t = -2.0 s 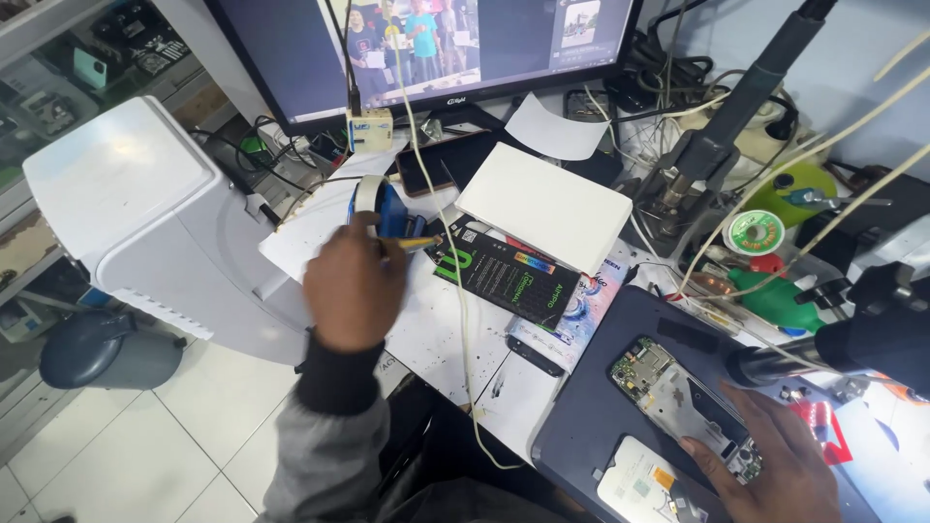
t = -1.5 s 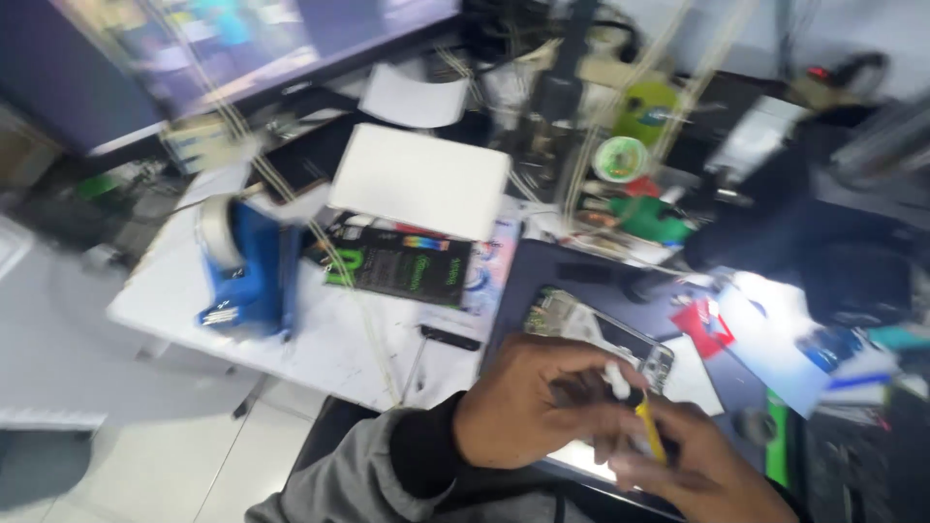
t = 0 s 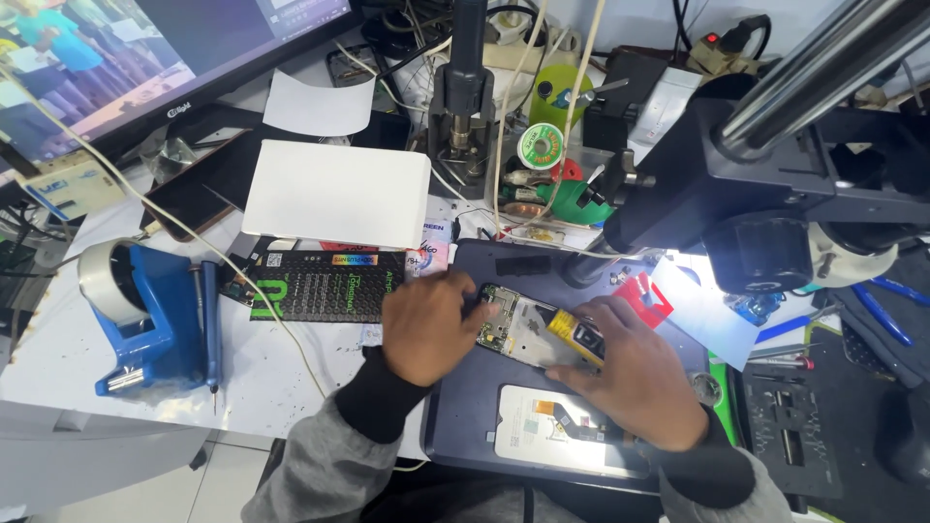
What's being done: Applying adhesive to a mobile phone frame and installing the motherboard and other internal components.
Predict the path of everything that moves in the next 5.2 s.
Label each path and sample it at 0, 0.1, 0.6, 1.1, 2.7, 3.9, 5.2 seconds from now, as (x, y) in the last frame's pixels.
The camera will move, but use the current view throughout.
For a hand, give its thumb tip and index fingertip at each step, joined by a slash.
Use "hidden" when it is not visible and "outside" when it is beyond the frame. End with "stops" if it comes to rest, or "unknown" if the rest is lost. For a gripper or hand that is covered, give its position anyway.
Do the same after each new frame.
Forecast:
yellow T-7000 glue tube: (581, 336) (580, 335) (600, 327) (633, 337) (635, 389) (738, 285) (672, 276)
phone frame with silver plate: (535, 331) (534, 331) (541, 333) (566, 353) (506, 323) (586, 169) (638, 219)
left hand: (499, 304)/(467, 297) (505, 319)/(471, 305) (505, 305)/(476, 295) (541, 339)/(520, 316) (479, 249)/(568, 257) (569, 89)/(636, 111) (624, 206)/(669, 160)
right hand: (547, 369)/(572, 314) (550, 383)/(572, 309) (568, 342)/(588, 307) (587, 340)/(618, 350) (630, 437)/(616, 340) (855, 276)/(733, 220) (715, 229)/(661, 236)

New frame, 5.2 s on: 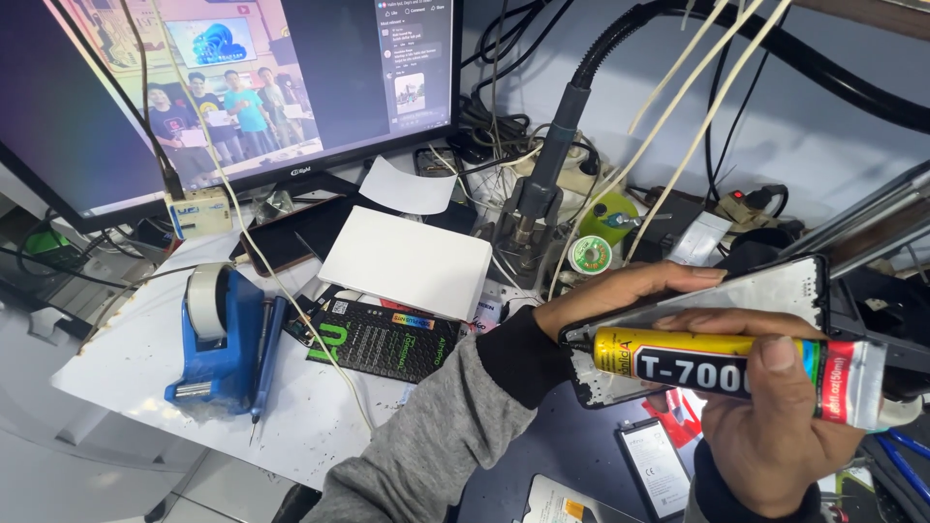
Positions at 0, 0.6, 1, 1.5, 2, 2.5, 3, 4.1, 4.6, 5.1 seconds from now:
yellow T-7000 glue tube: (731, 369) (731, 367) (728, 364) (731, 363) (731, 364) (742, 373) (740, 373) (789, 370) (831, 372) (873, 382)
phone frame with silver plate: (692, 323) (693, 320) (691, 319) (692, 320) (692, 319) (691, 321) (690, 321) (689, 323) (687, 330) (678, 339)
left hand: (676, 311)/(717, 281) (676, 313)/(717, 280) (674, 308)/(716, 279) (674, 319)/(716, 278) (673, 317)/(714, 279) (671, 321)/(712, 272) (670, 333)/(710, 271) (669, 328)/(707, 269) (653, 362)/(699, 274) (643, 414)/(705, 280)
right hand: (770, 334)/(720, 336) (770, 333)/(718, 334) (771, 334)/(711, 334) (774, 335)/(713, 336) (775, 330)/(711, 334) (789, 343)/(730, 340) (786, 341)/(729, 338) (853, 348)/(774, 342) (902, 354)/(830, 350) outside/(873, 355)

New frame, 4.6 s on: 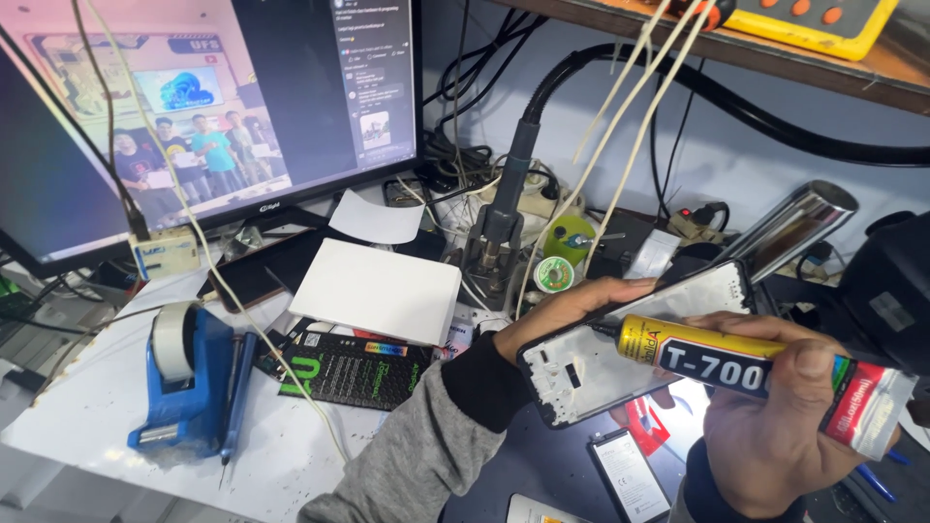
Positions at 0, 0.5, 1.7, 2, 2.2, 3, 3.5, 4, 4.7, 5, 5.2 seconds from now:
yellow T-7000 glue tube: (753, 369) (785, 374) (844, 367) (857, 367) (878, 368) (925, 372) stops
phone frame with silver plate: (636, 341) (627, 350) (618, 353) (622, 356) (620, 358) (630, 361) (625, 360) stops
left hand: (609, 374)/(642, 289) (602, 423)/(647, 294) (627, 349)/(658, 300) (634, 360)/(675, 313) (621, 411)/(670, 310) (644, 353)/(698, 325) (636, 418)/(690, 320) (641, 319)/(692, 322) (637, 311)/(688, 317) stops
right hand: (803, 348)/(752, 350) (846, 351)/(784, 351) (926, 349)/(862, 345) outside/(877, 345) outside/(889, 347) outside outside outside outside outside outside

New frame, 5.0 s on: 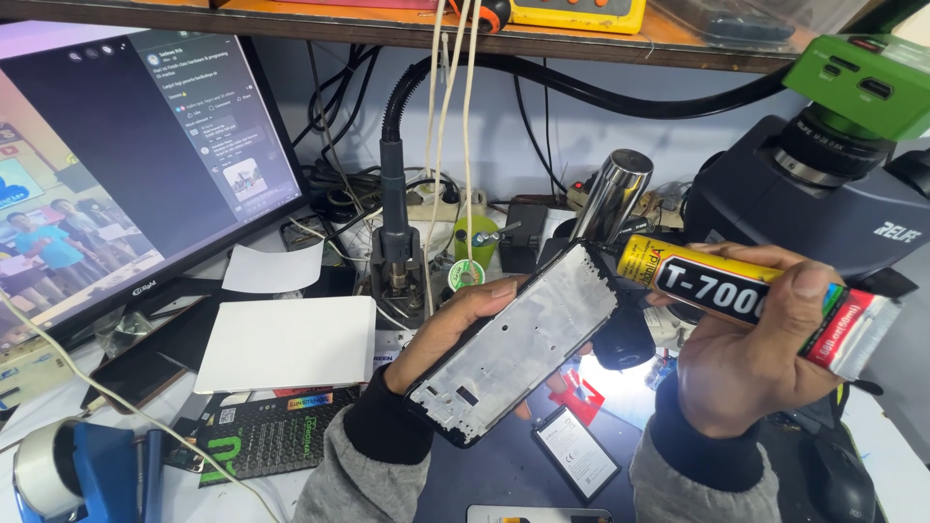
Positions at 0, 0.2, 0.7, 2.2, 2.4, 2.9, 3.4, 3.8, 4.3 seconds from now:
yellow T-7000 glue tube: (747, 291) (744, 292) (740, 294) (728, 292) (726, 292) (733, 294) stops
phone frame with silver plate: (514, 344) (512, 344) (506, 339) (504, 314) stops
left hand: (514, 305)/(563, 288) (513, 298)/(566, 289) (502, 282)/(567, 282) (455, 262)/(550, 250) (456, 263)/(547, 246) (452, 261)/(546, 245) (455, 264)/(543, 246) (449, 258)/(543, 245) (447, 259)/(539, 243)
right hand: (812, 272)/(757, 274) (806, 271)/(762, 276) (813, 278)/(763, 277) (792, 285)/(737, 262) (790, 285)/(736, 264) (796, 285)/(745, 268) (794, 285)/(745, 268) (790, 282)/(740, 264) (785, 282)/(745, 274)

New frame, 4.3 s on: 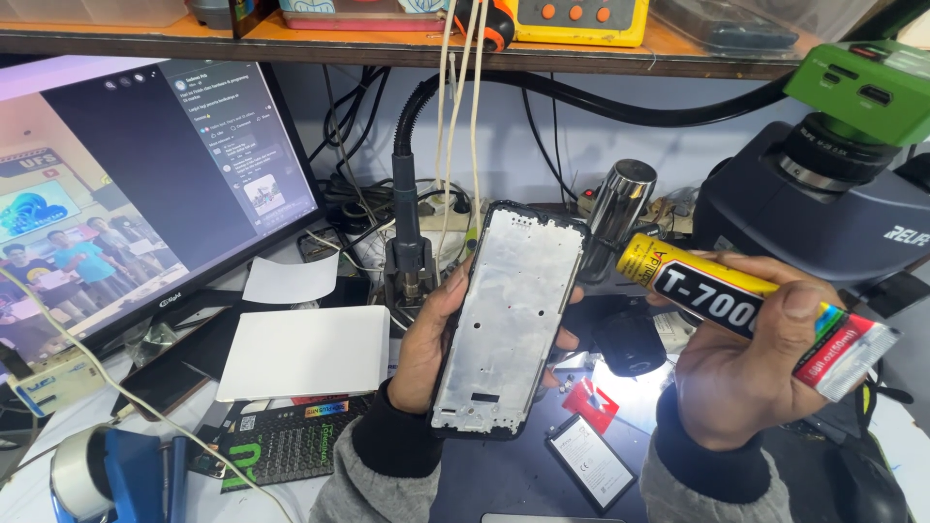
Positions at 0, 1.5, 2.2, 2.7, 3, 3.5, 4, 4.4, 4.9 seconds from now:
yellow T-7000 glue tube: (741, 308) (631, 385) hidden hidden hidden hidden (819, 491) (732, 363) (671, 390)
phone frame with silver plate: (510, 321) (424, 304) (490, 394) (547, 495) (559, 496) (566, 506) (531, 481) (574, 256) (604, 277)
left hand: (457, 270)/(547, 253) (365, 294)/(412, 215) (392, 379)/(434, 361) (494, 442)/(498, 480) (506, 456)/(513, 479) (517, 473)/(555, 522) (436, 471)/(498, 482) (478, 291)/(557, 292) (515, 299)/(552, 296)
right hand: (795, 290)/(755, 282) (555, 400)/(550, 309) (538, 498)/(557, 390) (636, 519)/(592, 417) (647, 516)/(607, 422) (645, 502)/(606, 416) (861, 409)/(808, 407) (779, 369)/(733, 320) (677, 371)/(658, 335)

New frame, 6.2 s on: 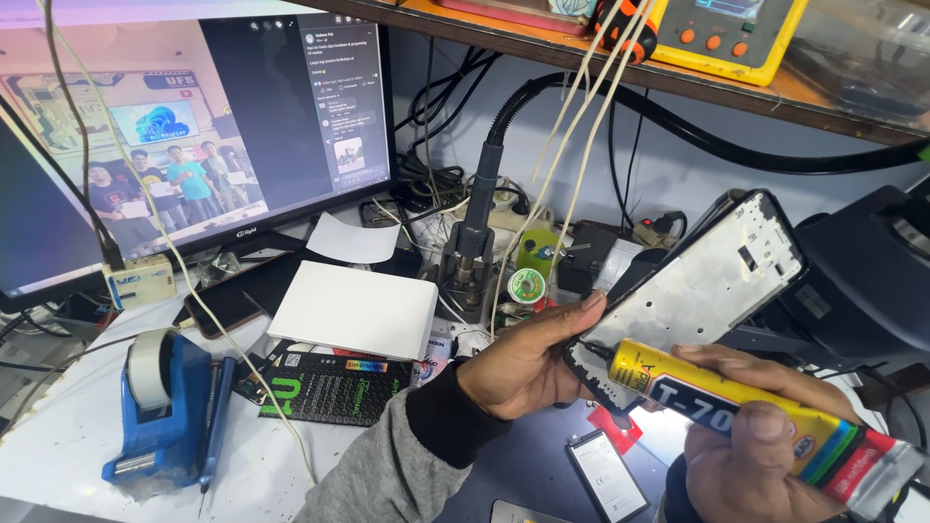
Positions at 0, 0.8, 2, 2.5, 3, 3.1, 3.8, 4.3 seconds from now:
yellow T-7000 glue tube: (748, 414) (751, 413) (815, 413) (851, 417) (893, 426) (900, 427) (884, 413) outside
phone frame with silver plate: (686, 301) (686, 306) (693, 345) (690, 353) (687, 364) (681, 361) (684, 355) (623, 294)
left hand: (597, 303)/(624, 314) (595, 302)/(628, 315) (602, 319)/(635, 339) (602, 328)/(629, 351) (603, 332)/(635, 352) (601, 328)/(643, 347) (603, 319)/(664, 357) (509, 269)/(599, 315)
right hand: (755, 392)/(732, 367) (769, 391)/(729, 363) (875, 399)/(814, 375) (917, 407)/(856, 382) outside/(899, 401) outside/(904, 400) (917, 388)/(894, 377) outside

